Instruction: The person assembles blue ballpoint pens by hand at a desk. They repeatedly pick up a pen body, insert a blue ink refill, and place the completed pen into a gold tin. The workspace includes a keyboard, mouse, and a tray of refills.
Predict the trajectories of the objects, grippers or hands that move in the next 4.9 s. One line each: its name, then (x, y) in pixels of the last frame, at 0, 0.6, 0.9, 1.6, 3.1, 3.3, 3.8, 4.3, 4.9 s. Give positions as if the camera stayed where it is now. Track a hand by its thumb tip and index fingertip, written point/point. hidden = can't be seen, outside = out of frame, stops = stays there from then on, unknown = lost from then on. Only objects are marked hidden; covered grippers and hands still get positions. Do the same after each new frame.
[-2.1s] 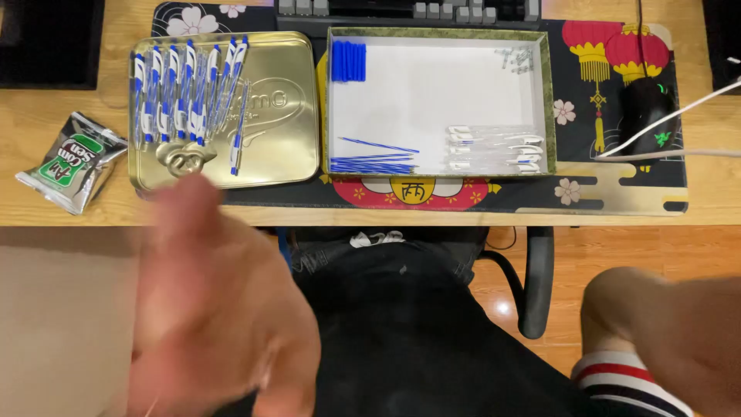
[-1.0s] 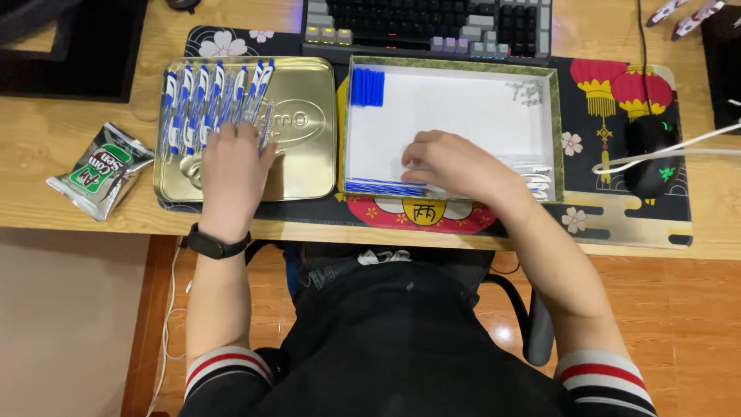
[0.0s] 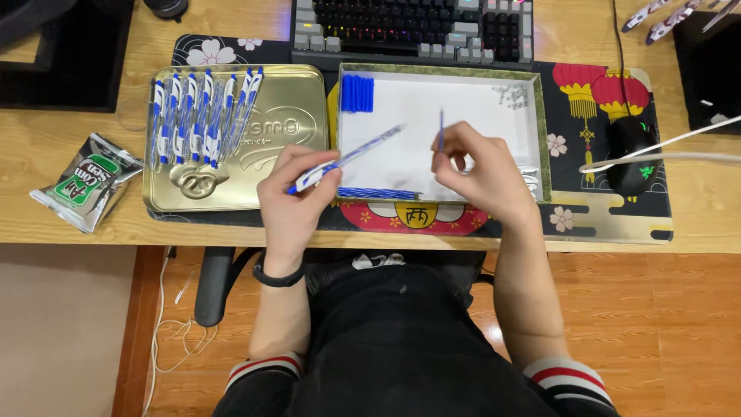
clear pen with white clip: (345, 159) (401, 260) (418, 245) (446, 256) (438, 241) (439, 243) (444, 269) (451, 258) (465, 277)
blue ink refill: (441, 132) (472, 272) (534, 300) (530, 281) (535, 334) (545, 348) (505, 311) (525, 305) (476, 227)
blue pen plunger: (292, 190) (340, 219) (382, 183) (413, 209) (403, 189) (406, 199) (437, 251) (459, 232) (446, 175)
left hand: (343, 175)/(338, 156) (395, 224)/(396, 202) (409, 211)/(416, 189) (437, 234)/(443, 216) (428, 218)/(427, 198) (429, 221)/(427, 199) (449, 252)/(448, 237) (448, 252)/(449, 234) (459, 269)/(467, 260)
right hand: (432, 166)/(432, 151) (474, 232)/(476, 202) (498, 239)/(490, 225) (495, 232)/(476, 222) (473, 240)/(455, 232) (470, 238)/(459, 230) (477, 236)/(456, 235) (482, 234)/(469, 217) (445, 162)/(445, 159)

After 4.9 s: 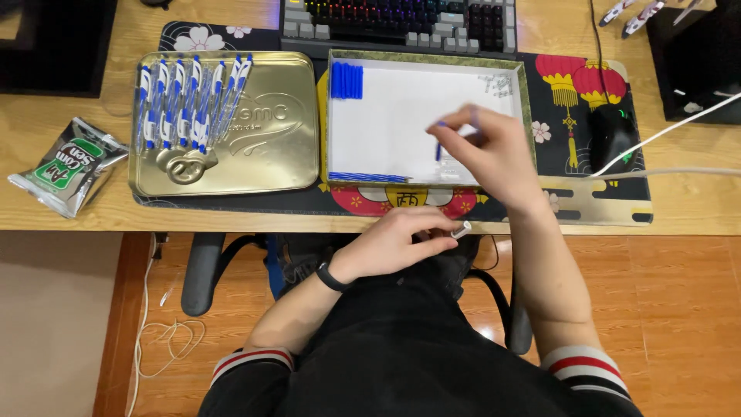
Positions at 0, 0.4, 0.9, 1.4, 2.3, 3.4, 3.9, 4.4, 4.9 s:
clear pen with white clip: (459, 232) (461, 232) (428, 209) (401, 156) (521, 71) (517, 44) (505, 98) (490, 118) (491, 138)
blue ink refill: (475, 118) (360, 35) (389, 40) (447, 154) (562, 54) (517, 59) (487, 98) (496, 110) (497, 120)
blue pen plunger: (439, 144) (367, 78) stops
blue ink refill: hidden hidden hidden hidden (431, 132) (398, 158) (393, 169) (389, 166) hidden
left hand: (452, 237)/(460, 229) (452, 249)/(462, 236) (437, 227)/(452, 207) (376, 160)/(376, 144) (404, 174)/(410, 178) (400, 177)/(388, 155) (395, 177)/(386, 159) (375, 164)/(372, 141) (276, 126)/(265, 113)
right hand: (437, 131)/(438, 128) (365, 65)/(372, 47) (381, 52)/(388, 67) (423, 173)/(408, 148) (522, 54)/(507, 56) (513, 73)/(521, 99) (491, 117)/(496, 114) (496, 130)/(493, 127) (495, 141)/(495, 137)

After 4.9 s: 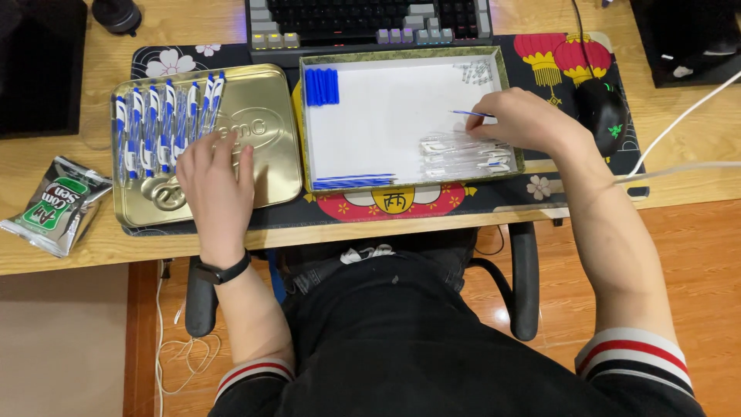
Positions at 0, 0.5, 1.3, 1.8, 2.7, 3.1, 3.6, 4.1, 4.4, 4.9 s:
blue ink refill: (474, 114) (475, 117) (485, 117) (482, 137) (444, 201) (483, 212) (439, 214) (465, 192) (445, 193) (504, 183)
clear pen with white clip: (214, 107) (214, 107) (220, 122) (227, 121) (425, 203) (401, 202) (389, 188) (400, 202) (406, 202) (424, 219)
blue pen plunger: (221, 75) (221, 75) (222, 78) (241, 87) (437, 200) (386, 164) (369, 171) (396, 201) (411, 197) (439, 178)
left hand: (250, 148)/(237, 137) (242, 153)/(229, 139) (225, 161)/(210, 152) (213, 159)/(211, 161) (414, 218)/(427, 211) (398, 194)/(402, 182) (391, 193)/(387, 185) (410, 214)/(407, 197) (409, 213)/(406, 194) (420, 228)/(428, 216)
right hand: (473, 135)/(474, 131) (472, 135)/(475, 125) (478, 129)/(473, 124) (466, 145)/(460, 137) (416, 209)/(409, 185) (455, 201)/(432, 191) (412, 199)/(401, 193) (442, 184)/(417, 202) (416, 196)/(406, 190) (441, 166)/(432, 161)

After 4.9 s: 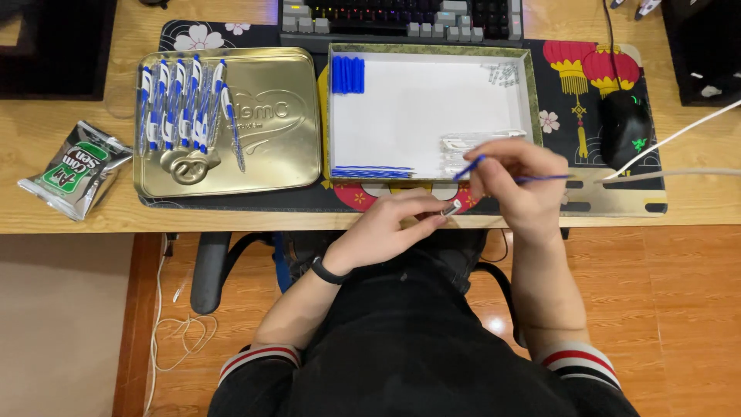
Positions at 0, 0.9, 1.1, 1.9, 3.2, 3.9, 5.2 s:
blue ink refill: (535, 178) (368, 81) (367, 78) (428, 143) (501, 72) (510, 50) (486, 85)
clear pen with white clip: (448, 210) (444, 204) (447, 205) (408, 183) (475, 75) (512, 39) (481, 98)
blue pen plunger: (469, 168) (373, 77) stops
blue ink refill: hidden hidden hidden hidden (416, 118) (381, 151) (391, 160)
left hand: (442, 218)/(452, 207) (441, 217)/(450, 201) (441, 217)/(453, 199) (403, 182)/(401, 153) (388, 160)/(398, 153) (350, 152)/(351, 151) (389, 171)/(382, 152)
right hand: (472, 156)/(462, 151) (378, 104)/(387, 91) (377, 97)/(382, 85) (410, 149)/(402, 154) (451, 79)/(442, 82) (520, 70)/(531, 79) (481, 111)/(489, 104)

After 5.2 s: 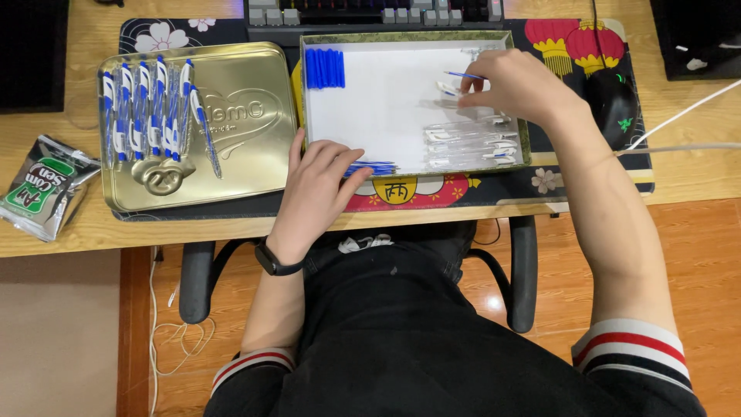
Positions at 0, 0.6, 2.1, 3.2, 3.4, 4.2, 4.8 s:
blue ink refill: (467, 75) (463, 91) (497, 122) (451, 220) (447, 222) (473, 195) (497, 201)
clear pen with white clip: (461, 93) (462, 120) (466, 127) stops
clear pen with white clip: (206, 133) (206, 133) (316, 147) (392, 174) (393, 176) (417, 210) (429, 203)
blue pen plunger: hidden hidden (304, 130) (384, 139) (382, 146) (419, 212) (440, 201)
left hand: (370, 173)/(363, 153) (358, 168)/(352, 145) (326, 163)/(316, 134) (387, 177)/(390, 159) (391, 179)/(391, 162) (421, 213)/(418, 198) (425, 214)/(424, 197)
right hand: (463, 103)/(471, 95) (459, 115)/(461, 119) (477, 124)/(451, 120) (431, 204)/(417, 185) (423, 201)/(410, 181) (452, 192)/(424, 200) (439, 205)/(441, 187)

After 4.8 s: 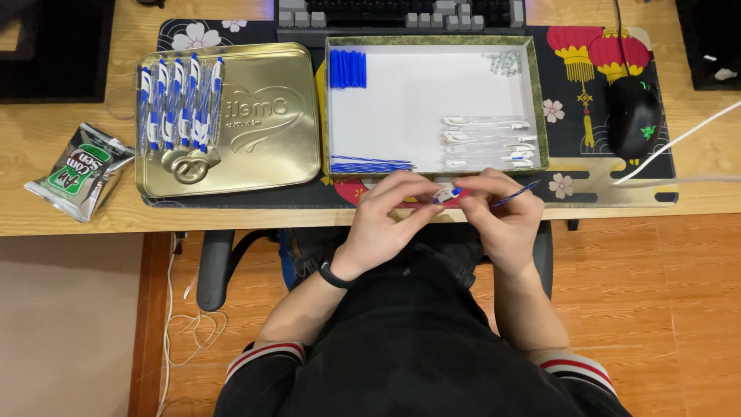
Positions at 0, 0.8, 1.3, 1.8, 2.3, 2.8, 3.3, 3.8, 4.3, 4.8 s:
blue ink refill: (513, 195) (525, 138) (519, 133) (494, 163) (535, 159) (474, 171) (460, 173) (448, 167) (360, 43) (353, 28)
clear pen with white clip: (445, 195) (442, 208) (428, 232) (432, 197) (441, 214) (412, 194) (405, 194) (399, 186) (410, 191) (404, 184)
blue pen plunger: (456, 192) (458, 175) (462, 185) (452, 176) (486, 174) (442, 181) (433, 189) (421, 176) (361, 73) (363, 73)
left hand: (441, 205)/(440, 187) (436, 211)/(447, 201) (425, 223)/(441, 232) (428, 207)/(431, 198) (431, 214)/(442, 230) (435, 202)/(431, 195) (430, 209)/(412, 214) (418, 196)/(414, 191) (427, 197)/(420, 181) (416, 189)/(410, 173)
right hand: (454, 197)/(457, 179) (465, 156)/(460, 159) (471, 161)/(464, 168) (437, 185)/(438, 175) (477, 178)/(468, 184) (430, 185)/(431, 187) (426, 189)/(423, 192) (414, 187)/(409, 180) (359, 68)/(367, 54) (351, 47)/(362, 56)

